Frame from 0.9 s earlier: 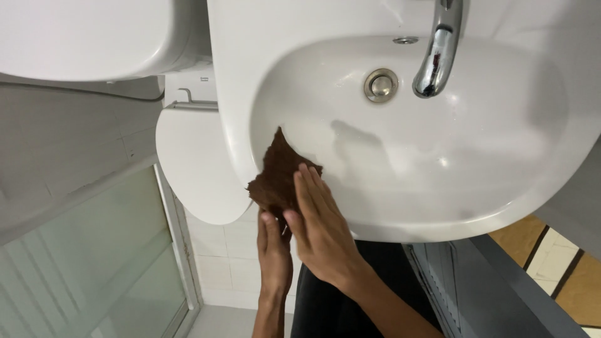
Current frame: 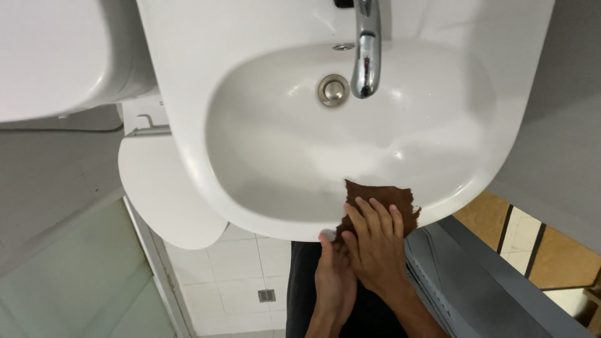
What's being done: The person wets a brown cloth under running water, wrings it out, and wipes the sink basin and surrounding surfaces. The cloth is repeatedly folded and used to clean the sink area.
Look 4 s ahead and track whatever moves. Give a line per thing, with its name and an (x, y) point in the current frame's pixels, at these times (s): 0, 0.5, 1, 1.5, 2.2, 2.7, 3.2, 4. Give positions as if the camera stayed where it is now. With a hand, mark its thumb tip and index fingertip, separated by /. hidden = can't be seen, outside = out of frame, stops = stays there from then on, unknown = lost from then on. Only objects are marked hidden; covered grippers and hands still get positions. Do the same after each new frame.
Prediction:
brown cloth: (377, 211) (316, 219) (388, 218) (450, 196) (468, 159) (518, 37) outside outside
left hand: (320, 235)/(353, 221) (252, 247)/(271, 216) (325, 259)/(324, 248) (248, 190)/(234, 177) (226, 170)/(201, 150) stops
right hand: (347, 232)/(348, 205) (279, 252)/(286, 215) (360, 255)/(382, 217) (441, 189)/(492, 184) (477, 126)/(532, 114) (482, 38)/outside outside outside

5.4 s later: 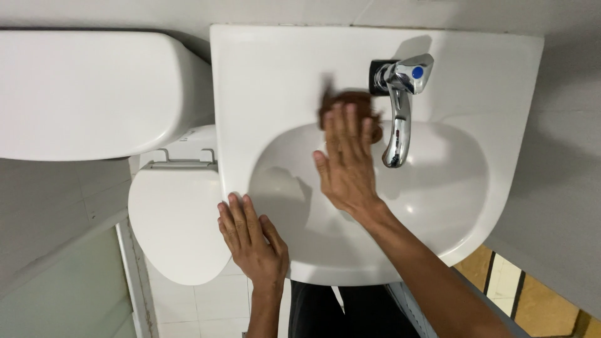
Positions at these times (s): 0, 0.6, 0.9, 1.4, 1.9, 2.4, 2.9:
brown cloth: (349, 115) (337, 73) (256, 67) (317, 82) (362, 117) (489, 118) (472, 151)
left hand: (258, 217)/(244, 199) (258, 218)/(244, 198) (259, 217)/(245, 197) (258, 219)/(243, 200) (258, 221)/(242, 202) (260, 219)/(244, 201) (266, 227)/(249, 209)
right hand: (315, 154)/(329, 115) (302, 76)/(337, 41) (230, 101)/(230, 52) (292, 95)/(315, 51) (363, 150)/(369, 110) (466, 133)/(502, 110) (468, 164)/(511, 140)

